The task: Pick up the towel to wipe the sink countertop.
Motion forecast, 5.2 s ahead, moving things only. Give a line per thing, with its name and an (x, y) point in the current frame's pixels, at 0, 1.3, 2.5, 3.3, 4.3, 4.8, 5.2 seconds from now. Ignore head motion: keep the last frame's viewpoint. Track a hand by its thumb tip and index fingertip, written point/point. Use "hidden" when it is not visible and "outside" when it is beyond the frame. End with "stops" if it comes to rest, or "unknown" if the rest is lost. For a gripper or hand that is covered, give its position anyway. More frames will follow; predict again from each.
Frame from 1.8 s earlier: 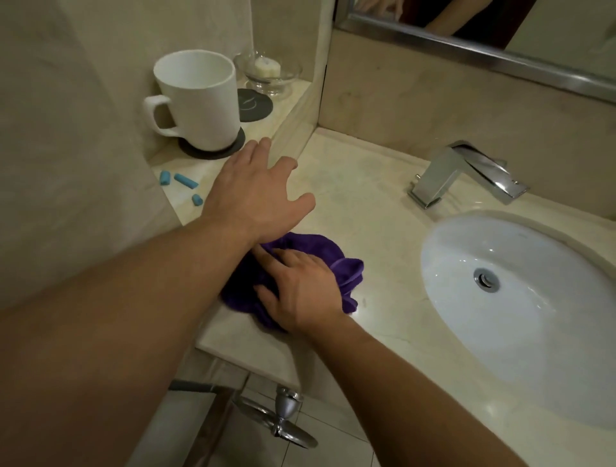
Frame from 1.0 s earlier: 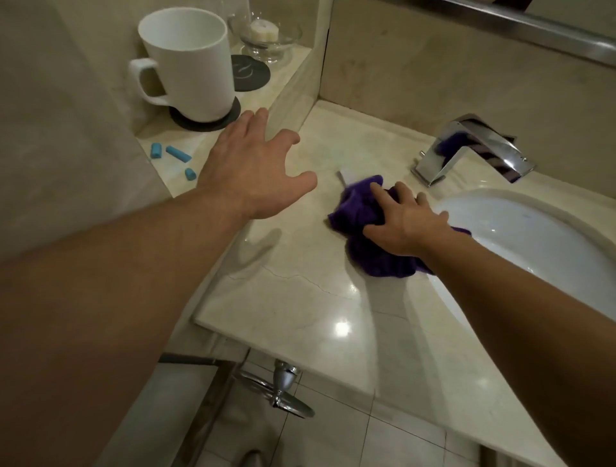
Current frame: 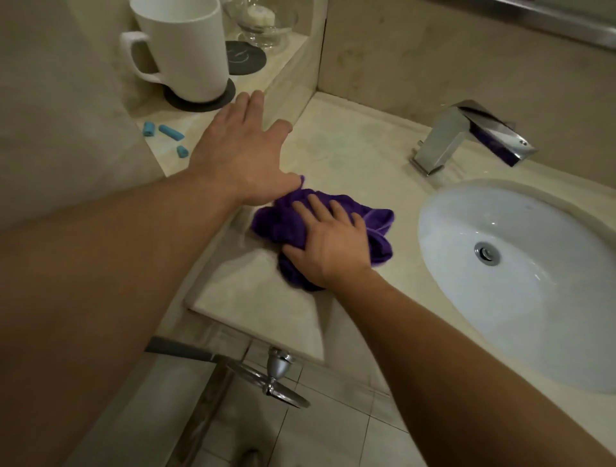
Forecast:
purple towel: (322, 234) (313, 284) (254, 300) (448, 356) (280, 305) (402, 327) (308, 306)
left hand: (295, 173)/(288, 115) (280, 217)/(275, 157) (285, 227)/(279, 168) (291, 255)/(290, 207) (273, 263)/(275, 226) (273, 264)/(274, 226) (272, 259)/(275, 224)
right hand: (282, 241)/(297, 197) (264, 299)/(285, 244) (186, 309)/(216, 252) (402, 353)/(422, 305) (215, 320)/(245, 270) (355, 322)/(378, 277) (241, 319)/(273, 261)

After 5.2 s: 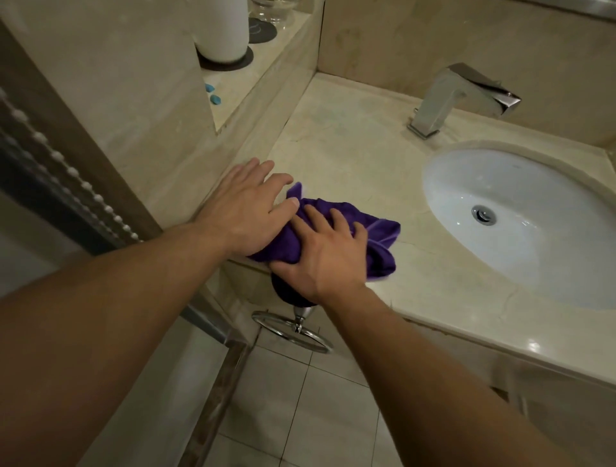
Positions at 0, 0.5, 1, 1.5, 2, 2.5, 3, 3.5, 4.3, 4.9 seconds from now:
purple towel: (325, 243) (351, 247) (415, 253) (334, 249) (421, 274) (530, 210) outside outside (558, 141) (555, 150)
left hand: (293, 194)/(291, 170) (287, 194)/(284, 171) (297, 201)/(289, 177) (286, 200)/(280, 177) (326, 196)/(310, 172) (437, 145)/(411, 119) (591, 82)/(551, 66) (569, 83)/(539, 76) (509, 127)/(508, 122) (561, 171)/(567, 137)
right hand: (266, 255)/(290, 207) (308, 258)/(324, 213) (361, 246)/(387, 217) (293, 258)/(308, 219) (382, 267)/(392, 247) (500, 192)/(507, 199) outside (605, 116)/(611, 119) (566, 150)/(562, 124) (586, 141)/(581, 135)

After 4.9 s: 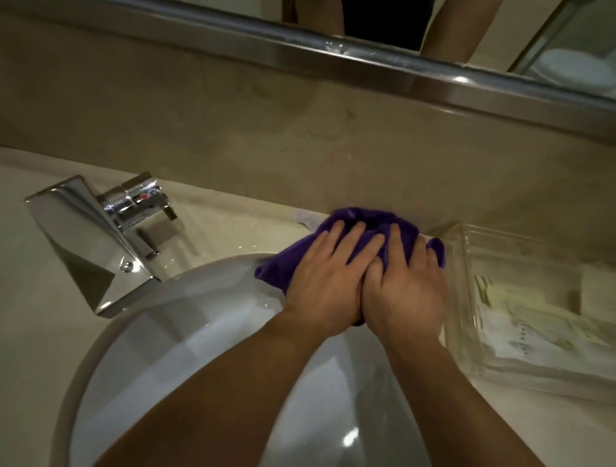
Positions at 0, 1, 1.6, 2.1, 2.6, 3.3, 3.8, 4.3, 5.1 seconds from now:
purple towel: (358, 258) (239, 255) (200, 291) (140, 337) outside (71, 322) (38, 340) (99, 328) (181, 292)
left hand: (369, 290)/(376, 235) (235, 260)/(219, 229) (182, 307)/(167, 260) (117, 340)/(95, 292) outside (55, 316)/(57, 264) outside (61, 316)/(65, 279) (163, 289)/(136, 264)
right hand: (384, 258)/(399, 228) (246, 233)/(249, 211) (189, 261)/(191, 254) (122, 314)/(114, 297) outside (96, 333)/(93, 270) (13, 352)/(23, 296) (96, 323)/(87, 280) (196, 274)/(186, 240)

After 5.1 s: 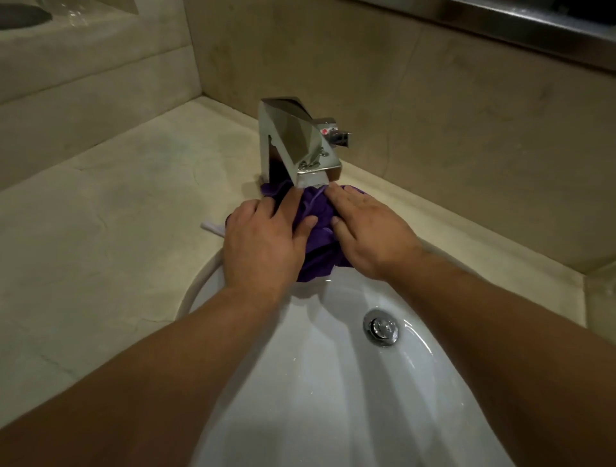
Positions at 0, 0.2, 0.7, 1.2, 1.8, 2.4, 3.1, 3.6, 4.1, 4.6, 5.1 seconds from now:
purple towel: (313, 229) (333, 232) (416, 249) (486, 265) (425, 232) (362, 214) (320, 240) (212, 242) (274, 242) (284, 233) (286, 230)
left hand: (309, 213)/(289, 191) (332, 210)/(313, 186) (431, 212)/(423, 194) (493, 238)/(495, 220) (416, 221)/(413, 178) (341, 215)/(326, 170) (306, 251)/(292, 199) (217, 255)/(175, 199) (268, 253)/(251, 215) (280, 227)/(251, 181) (280, 227)/(262, 175)
right hand: (334, 216)/(328, 191) (354, 215)/(353, 191) (456, 243)/(461, 224) (504, 271)/(508, 266) (442, 247)/(456, 220) (361, 214)/(360, 209) (331, 234)/(335, 237) (218, 237)/(218, 235) (301, 231)/(293, 214) (279, 215)/(302, 188) (279, 214)/(296, 175)

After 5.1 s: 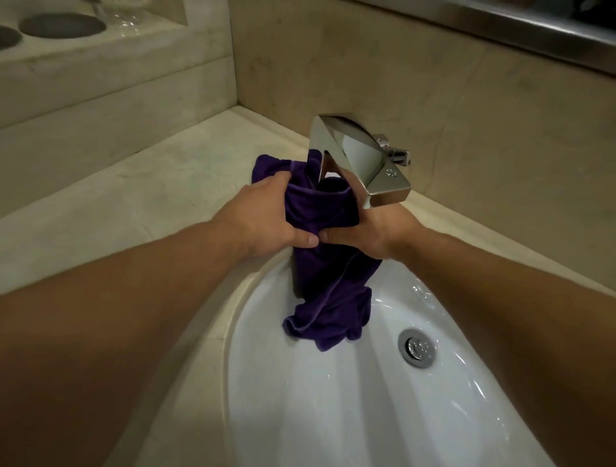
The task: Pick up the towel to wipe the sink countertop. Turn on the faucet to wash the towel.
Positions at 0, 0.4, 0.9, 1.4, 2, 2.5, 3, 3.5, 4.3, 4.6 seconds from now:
purple towel: (323, 246) (318, 263) (344, 332) (356, 347) (356, 345) (356, 342) (350, 343) (355, 313) (349, 306) (347, 308)
left hand: (321, 244)/(300, 189) (301, 237)/(294, 224) (321, 334)/(334, 302) (304, 344)/(317, 327) (341, 346)/(334, 290) (337, 327)/(333, 292) (328, 315)/(333, 300) (334, 286)/(341, 265) (338, 299)/(331, 296) (337, 299)/(324, 310)
right hand: (318, 229)/(332, 189) (321, 237)/(321, 221) (347, 352)/(348, 335) (391, 322)/(390, 299) (397, 156)/(394, 179) (409, 141)/(415, 181) (351, 339)/(371, 308) (373, 310)/(377, 291) (375, 288)/(356, 295) (360, 284)/(352, 295)

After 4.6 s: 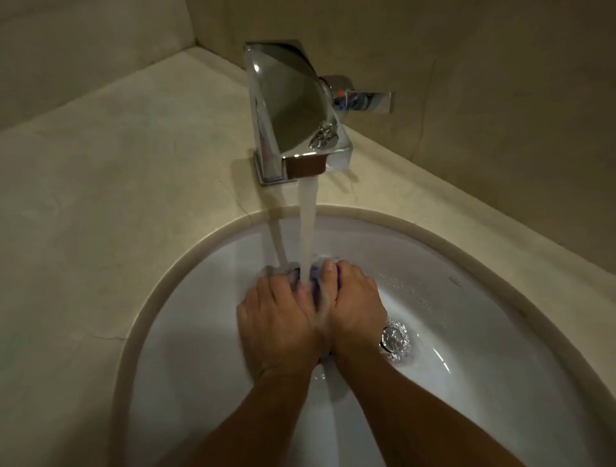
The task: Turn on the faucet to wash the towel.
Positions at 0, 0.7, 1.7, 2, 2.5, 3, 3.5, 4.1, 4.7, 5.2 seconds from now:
purple towel: (314, 289) (318, 292) (321, 309) (327, 359) (333, 356) (312, 295) (319, 336) (326, 355) (318, 334) (319, 286)
left hand: (299, 280)/(289, 290) (308, 277)/(299, 285) (306, 278)/(315, 268) (298, 275)/(298, 293) (311, 265)/(303, 280) (286, 212)/(296, 225) (306, 279)/(312, 277) (306, 286)/(301, 292) (308, 232)/(310, 250) (304, 277)/(302, 284)
right hand: (329, 263)/(323, 274) (332, 260)/(319, 271) (330, 274)/(321, 253) (325, 271)/(315, 283) (319, 268)/(311, 283) (333, 208)/(318, 222) (321, 274)/(321, 255) (323, 263)/(315, 280) (331, 237)/(321, 261) (323, 281)/(319, 270)

